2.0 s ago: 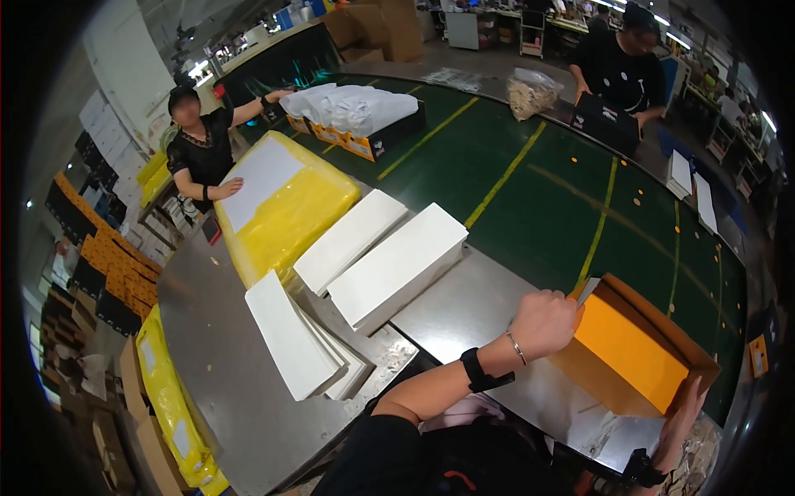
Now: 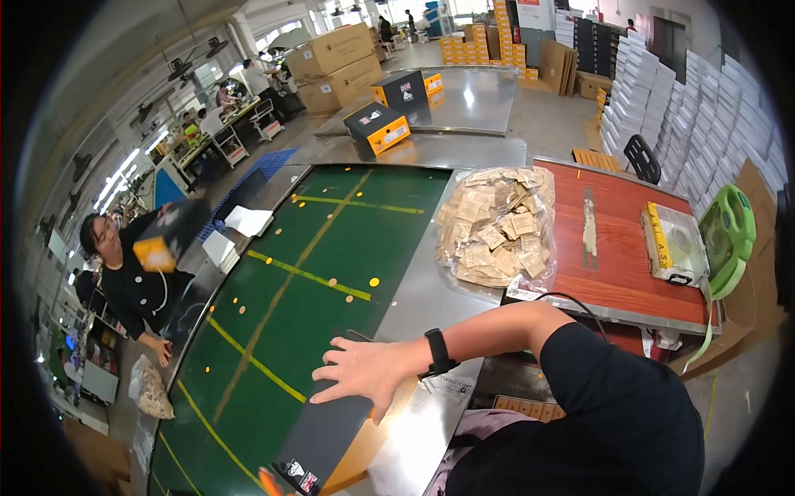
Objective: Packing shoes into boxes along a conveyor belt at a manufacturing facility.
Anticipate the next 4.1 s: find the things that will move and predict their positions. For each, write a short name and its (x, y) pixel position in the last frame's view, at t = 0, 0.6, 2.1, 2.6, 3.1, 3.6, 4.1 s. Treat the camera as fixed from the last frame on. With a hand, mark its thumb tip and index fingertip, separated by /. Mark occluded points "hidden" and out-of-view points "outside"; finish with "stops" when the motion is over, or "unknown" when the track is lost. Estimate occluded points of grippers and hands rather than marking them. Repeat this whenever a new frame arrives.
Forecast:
left hand: (290, 490)/(269, 472) (315, 455)/(289, 438) (309, 457)/(286, 441) (307, 459)/(285, 444) (307, 459)/(286, 445) (306, 460)/(285, 446) outside
right hand: (383, 418)/(318, 400) (350, 422)/(314, 393) (339, 413)/(315, 386) (339, 415)/(314, 387) (338, 415)/(312, 387) (337, 415)/(312, 386) (378, 435)/(312, 399)

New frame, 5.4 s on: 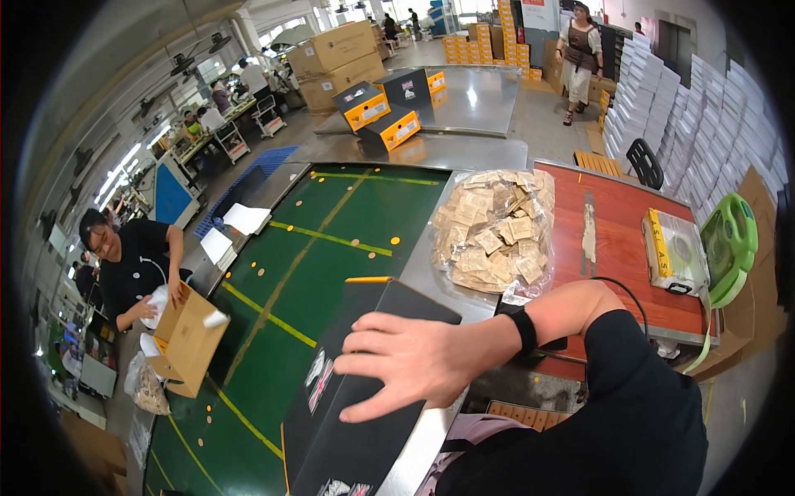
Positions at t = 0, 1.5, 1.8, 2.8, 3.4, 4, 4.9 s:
black and orange shoebox: (366, 391) (359, 378) (340, 239) hidden hidden hidden hidden
left hand: outside (376, 495)/(352, 493) outside/(333, 495) (264, 489)/(262, 480) (346, 481)/(337, 475) (381, 488)/(361, 482) (381, 488)/(362, 482)
right hand: (412, 394)/(357, 412) (437, 328)/(382, 294) unknown

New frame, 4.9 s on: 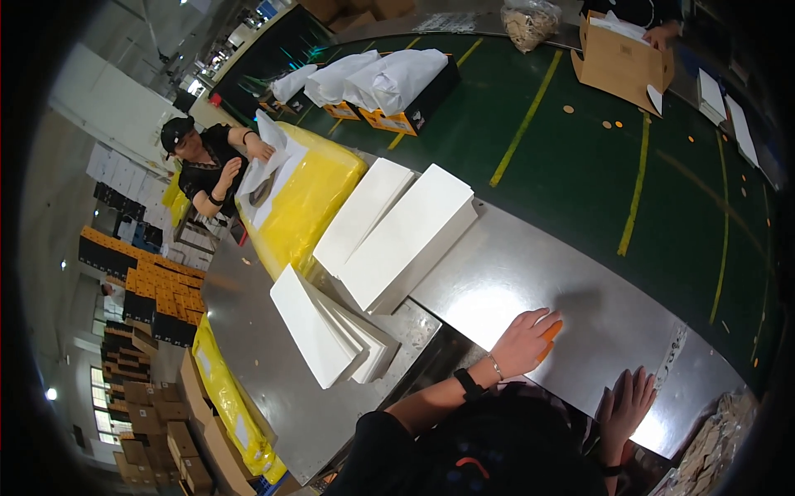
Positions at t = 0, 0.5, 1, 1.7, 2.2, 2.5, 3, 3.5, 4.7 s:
black and orange shoebox: (412, 108) (412, 108) (412, 108) (412, 108) (412, 108) (412, 108) (412, 108) (412, 108) (474, 123)
shoe wrapped in white tissue: (409, 79) (409, 79) (409, 79) (409, 79) (409, 79) (409, 79) (409, 79) (409, 79) (491, 77)
shoe wrapped in white tissue: (375, 78) (375, 78) (375, 78) (375, 78) (375, 78) (375, 78) (375, 78) (375, 78) (446, 80)
left hand: (549, 345)/(559, 324) (549, 344)/(559, 323) (547, 342)/(556, 322) (545, 341)/(554, 321) (543, 341)/(551, 321) (541, 341)/(550, 321) (537, 341)/(548, 318) (391, 120)/(402, 122) (462, 102)/(476, 119)

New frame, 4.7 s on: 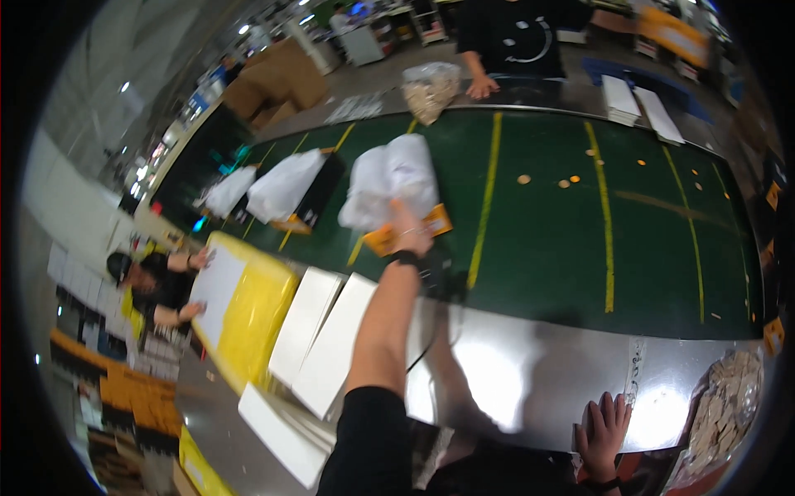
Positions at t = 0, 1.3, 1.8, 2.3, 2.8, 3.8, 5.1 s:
black and orange shoebox: (404, 221) (543, 364) (541, 353) (556, 359) (530, 371) (618, 398) (621, 238)
shoe wrapped in white tissue: (412, 176) (599, 372) (665, 407) (672, 415) stops
shoe wrapped in white tissue: (369, 186) (554, 342) (637, 374) (644, 368) stops
left hand: (389, 199)/(405, 210) (545, 359)/(542, 331) (620, 443)/(628, 418) (508, 364)/(515, 351) (470, 392)/(454, 343) (610, 410)/(638, 360) (502, 337)/(516, 334)
right hand: (579, 430)/(594, 408) (623, 385)/(620, 355) (697, 388)/(695, 372) (579, 431)/(598, 395) (569, 436)/(581, 394) (696, 474)/(707, 380) (709, 263)/(744, 203)

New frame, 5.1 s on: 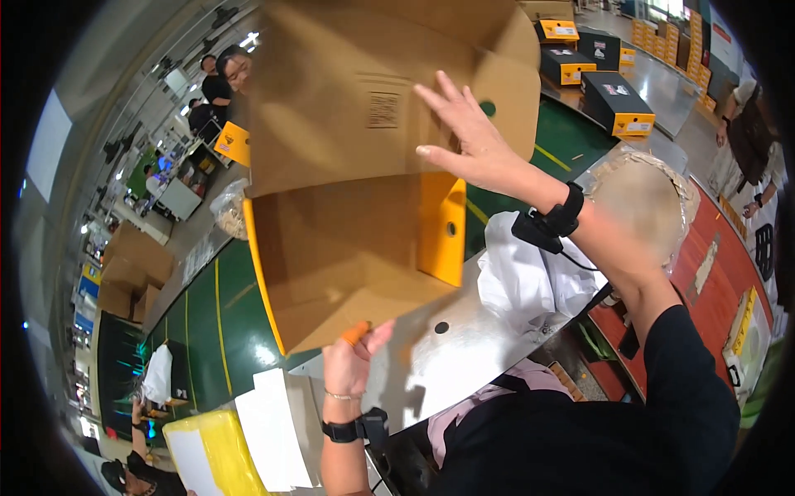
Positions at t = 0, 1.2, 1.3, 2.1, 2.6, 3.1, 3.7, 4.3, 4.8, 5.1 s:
black and orange shoebox: (366, 205) (401, 326) (399, 328) (378, 321) (392, 314) (401, 300) stops
shoe wrapped in white tissue: (569, 273) (569, 273) (569, 273) (475, 242) (417, 358) (414, 328) (433, 328) (448, 329) (465, 325) (465, 325)
shoe wrapped in white tissue: (515, 267) (515, 267) (515, 267) (515, 267) (515, 267) (515, 267) (515, 267) (515, 267) (563, 248) (544, 214)
white cardboard divider: hidden hidden hidden hidden hidden hidden (232, 362) (426, 303) (427, 309) (433, 286)
left hand: (356, 325)/(366, 317) (411, 386)/(436, 386) (410, 387)/(435, 387) (404, 395)/(426, 397) (456, 414)/(451, 391) (352, 416)/(324, 407) (283, 414)/(283, 414) (404, 336)/(400, 338) (409, 350)/(401, 343) (447, 323)/(407, 268)
right hand: (425, 157)/(423, 98) (416, 322)/(401, 306) (422, 309)/(406, 290) (491, 240)/(475, 206) (440, 351)/(406, 352) (467, 359)/(430, 325) (482, 354)/(441, 331) (470, 355)/(436, 318) (559, 265)/(574, 212) (565, 220)/(556, 197)

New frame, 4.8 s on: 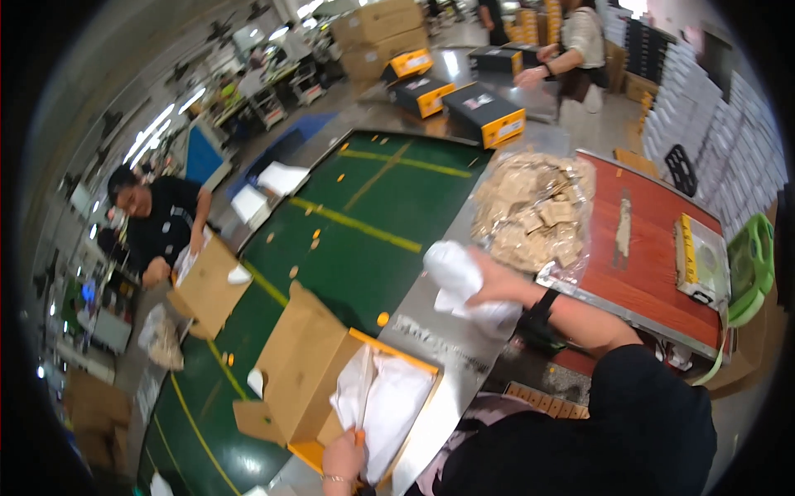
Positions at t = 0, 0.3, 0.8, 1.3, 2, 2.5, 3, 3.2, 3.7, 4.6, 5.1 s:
black and orange shoebox: (342, 394) (342, 394) (342, 394) (353, 390) (349, 381) (356, 379) (358, 381) (351, 385) (348, 370) (382, 399) (382, 398)
shoe wrapped in white tissue: (470, 285) (432, 273) (300, 393) (348, 394) (348, 394) (348, 394) (348, 394) (348, 394) (348, 394) hidden hidden
white cardboard divider: (364, 391) (350, 382) (364, 389) (374, 389) (374, 389) (374, 389) (374, 389) (374, 389) (374, 389) hidden hidden
small brown desiccant packet: hidden hidden hidden hidden hidden hidden (553, 243) (482, 263) (359, 398) hidden hidden
left hand: (363, 433)/(355, 428) (377, 410)/(321, 373) (328, 461)/(272, 411) (341, 451)/(322, 428) (367, 449)/(338, 438) (362, 451)/(337, 437) (366, 447)/(337, 437) (361, 456)/(337, 443) (358, 445)/(337, 433) (299, 456)/(279, 441) (352, 458)/(329, 436)
right hand: (471, 304)/(469, 247) (452, 274)/(439, 250) (378, 435)/(363, 412) (458, 309)/(451, 293) (571, 252)/(573, 249) (556, 260)/(562, 256) (553, 250)/(553, 241) (482, 265)/(479, 258) (368, 276)/(368, 293) (452, 373)/(430, 353) (403, 401)/(378, 379)

